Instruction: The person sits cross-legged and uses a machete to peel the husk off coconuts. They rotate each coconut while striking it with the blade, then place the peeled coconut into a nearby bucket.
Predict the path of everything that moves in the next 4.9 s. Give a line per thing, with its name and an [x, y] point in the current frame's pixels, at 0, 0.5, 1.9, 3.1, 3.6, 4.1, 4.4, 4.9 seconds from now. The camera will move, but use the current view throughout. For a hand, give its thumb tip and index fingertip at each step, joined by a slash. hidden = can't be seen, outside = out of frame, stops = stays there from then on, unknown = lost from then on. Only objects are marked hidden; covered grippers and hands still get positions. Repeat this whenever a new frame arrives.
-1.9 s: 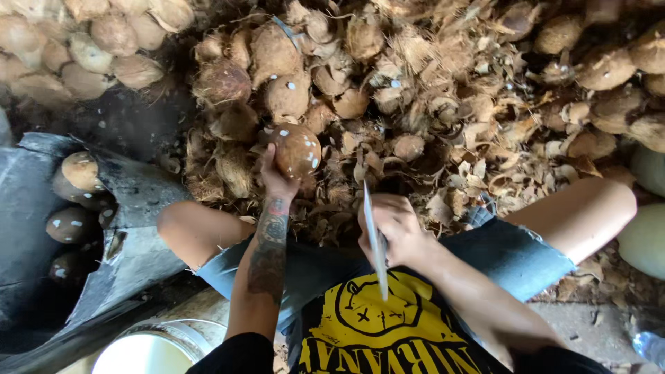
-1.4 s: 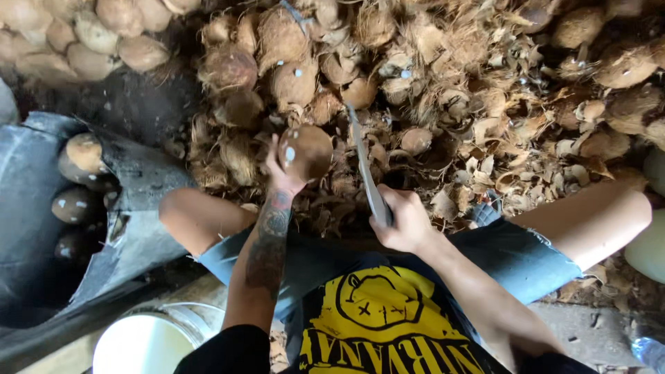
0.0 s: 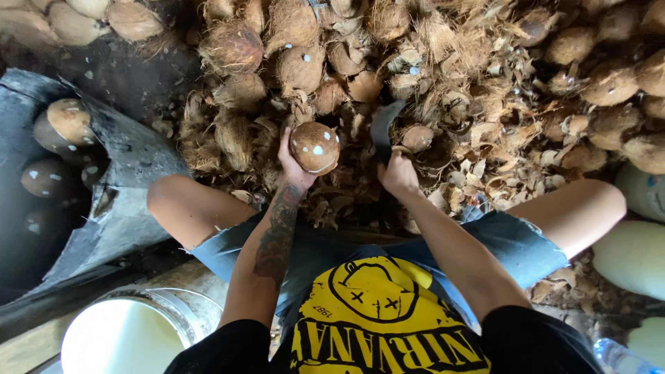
machete: [382, 130] [358, 138] hidden [424, 140] [527, 118] [496, 121] [499, 113] [581, 263]
peeled brown coconut with white spots: [314, 148] [298, 135] [38, 257] stops
fibrous tan coconut: hidden hidden hidden hidden [365, 141] [375, 134] [372, 133] [333, 161]
left hand: [289, 126]/[309, 129] [291, 112]/[303, 107] [96, 238]/[108, 247] [341, 123]/[339, 134] [372, 145]/[359, 136] [396, 128]/[351, 120] [389, 130]/[370, 122] [320, 138]/[314, 140]
right hand: [377, 168]/[392, 161] [291, 153]/[291, 118] [30, 256]/[33, 242] [422, 180]/[425, 174] [512, 179]/[513, 177] [491, 189]/[489, 183] [480, 179]/[476, 173] [435, 215]/[445, 219]

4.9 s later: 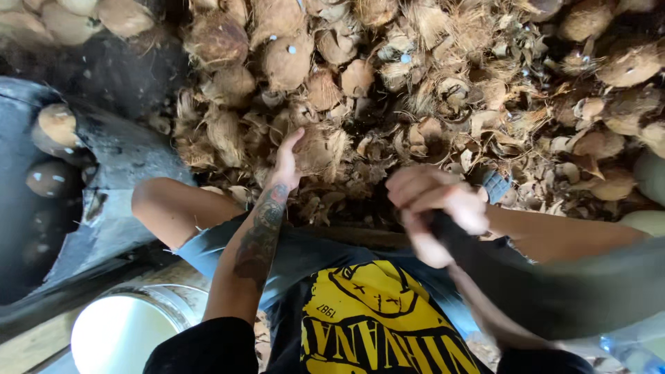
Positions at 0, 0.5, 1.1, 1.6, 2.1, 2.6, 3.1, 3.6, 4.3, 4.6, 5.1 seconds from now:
machete: [530, 280] [434, 178] [356, 171] [352, 169] [393, 145] [578, 98] [402, 173] [339, 181] [334, 176] [342, 189] [368, 189]
fibrous tan coconut: [319, 154] [326, 151] [319, 145] [315, 141] [336, 186] [319, 166] [306, 143] [311, 149] [313, 145] [315, 145] [312, 141]
tuft of coconut husk: hidden hidden hidden [343, 128] [362, 189] [464, 146] hidden hidden hidden hidden hidden
left hand: [303, 131]/[301, 131] [320, 132]/[299, 127] [307, 125]/[303, 127] [298, 130]/[309, 130] [316, 203]/[347, 178] [310, 154]/[323, 147] [276, 124]/[297, 119] [295, 126]/[300, 127] [294, 120]/[297, 132] [316, 154]/[300, 126] [292, 121]/[308, 125]
right hand: [401, 218]/[411, 222] [363, 212]/[352, 220] [368, 213]/[371, 230] [361, 207]/[368, 214] [353, 187]/[362, 165] [508, 102]/[533, 74] [378, 201]/[380, 214] [354, 227]/[362, 230] [348, 234]/[354, 236] [344, 238]/[347, 247] [358, 219]/[359, 230]

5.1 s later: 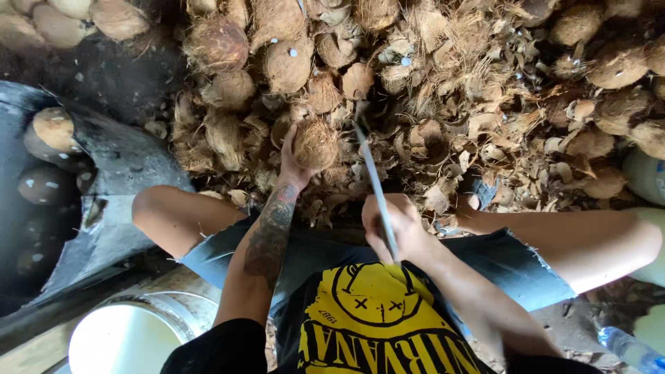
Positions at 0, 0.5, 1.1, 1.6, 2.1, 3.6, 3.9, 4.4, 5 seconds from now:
machete: [377, 192] [381, 205] [351, 172] [362, 178] [366, 177] [366, 194] [363, 171] [364, 183] [354, 165]
left hand: [296, 126]/[310, 129] [301, 128]/[302, 129] [294, 133]/[300, 136] [286, 133]/[307, 135] [293, 128]/[316, 128] [302, 133]/[312, 134] [289, 137]/[305, 132] [289, 138]/[297, 135] [294, 138]/[301, 139]
right hand: [368, 222]/[370, 233] [364, 227]/[363, 231] [356, 240]/[362, 249] [358, 228]/[361, 236] [369, 219]/[376, 223] [365, 230]/[364, 226] [373, 218]/[375, 225] [369, 225]/[371, 232] [365, 220]/[372, 224]

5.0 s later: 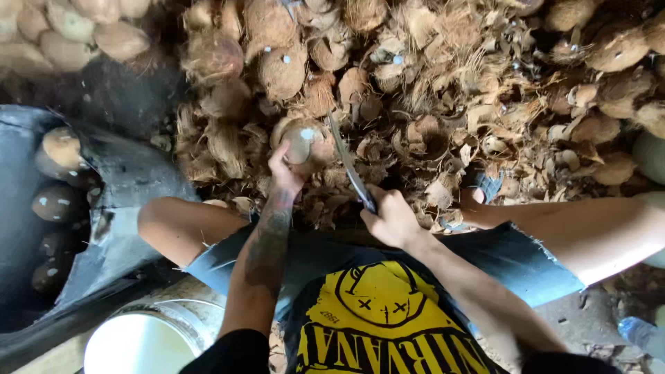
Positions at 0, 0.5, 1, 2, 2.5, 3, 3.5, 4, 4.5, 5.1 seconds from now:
machete: [350, 166] [356, 164] [356, 166] [354, 181] [362, 181] [354, 185] [367, 224] [350, 213] [400, 222] [398, 221]
fibrous tan coconut: [309, 145] [312, 149] [312, 150] [308, 159] [313, 161] [316, 167] [307, 156] [308, 154] [307, 164] [314, 157]
left hand: [290, 144]/[298, 144] [292, 141]/[306, 140] [290, 144]/[302, 141] [287, 143]/[305, 140] [293, 137]/[314, 139] [299, 150]/[311, 151] [285, 143]/[303, 144] [285, 140]/[303, 140] [289, 145]/[302, 146] [302, 138]/[305, 139]
right hand: [363, 221]/[371, 224] [368, 213]/[377, 217] [369, 225]/[372, 228] [369, 226]/[373, 225] [372, 222]/[378, 222] [368, 234]/[375, 239] [362, 237]/[365, 240] [362, 234]/[368, 231] [370, 224]/[375, 226] [361, 218]/[358, 208]

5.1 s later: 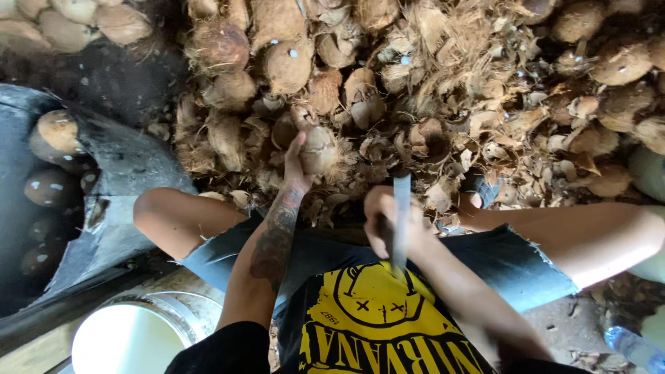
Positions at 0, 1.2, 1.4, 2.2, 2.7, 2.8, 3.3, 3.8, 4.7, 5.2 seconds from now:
machete: [399, 220] [352, 174] [376, 168] [396, 235] [378, 225] [355, 170] [353, 172] [357, 182] [366, 181] [369, 178]
left hand: [307, 130]/[308, 132] [316, 127]/[296, 124] [308, 131]/[302, 127] [316, 131]/[310, 125] [308, 133]/[313, 133] [302, 132]/[313, 130] [303, 134]/[313, 134] [295, 135]/[304, 133] [298, 133]/[307, 127] [294, 127]/[305, 129]
right hand: [363, 215]/[360, 205] [361, 213]/[365, 216] [363, 211]/[370, 226] [362, 230]/[363, 231] [366, 218]/[371, 226] [362, 211]/[370, 221] [364, 218]/[370, 224] [366, 223]/[374, 231] [367, 222]/[373, 229] [371, 219]/[375, 223]

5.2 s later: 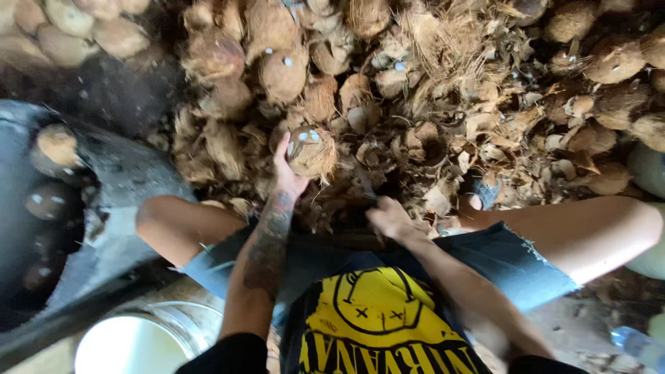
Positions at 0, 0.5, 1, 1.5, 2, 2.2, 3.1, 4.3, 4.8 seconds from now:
machete: [365, 185] [410, 255] [409, 178] [369, 181] [348, 168] [363, 222] [358, 172] [376, 174] [357, 178]
fibrous tan coconut: [311, 152] [320, 167] [314, 162] [320, 160] [311, 150] [311, 158] [312, 152] stops
left hand: [289, 136]/[300, 137] [303, 143]/[315, 151] [295, 142]/[313, 149] [306, 146]/[315, 149] [287, 139]/[299, 139] [298, 133]/[306, 151] [291, 143]/[301, 139] stops
right hand: [368, 226]/[372, 229] [383, 252]/[391, 244] [377, 232]/[377, 231] [367, 237]/[375, 241] [368, 223]/[367, 217] [363, 226]/[367, 226] [374, 225]/[378, 231] [369, 219]/[367, 222] [361, 223]/[367, 237]

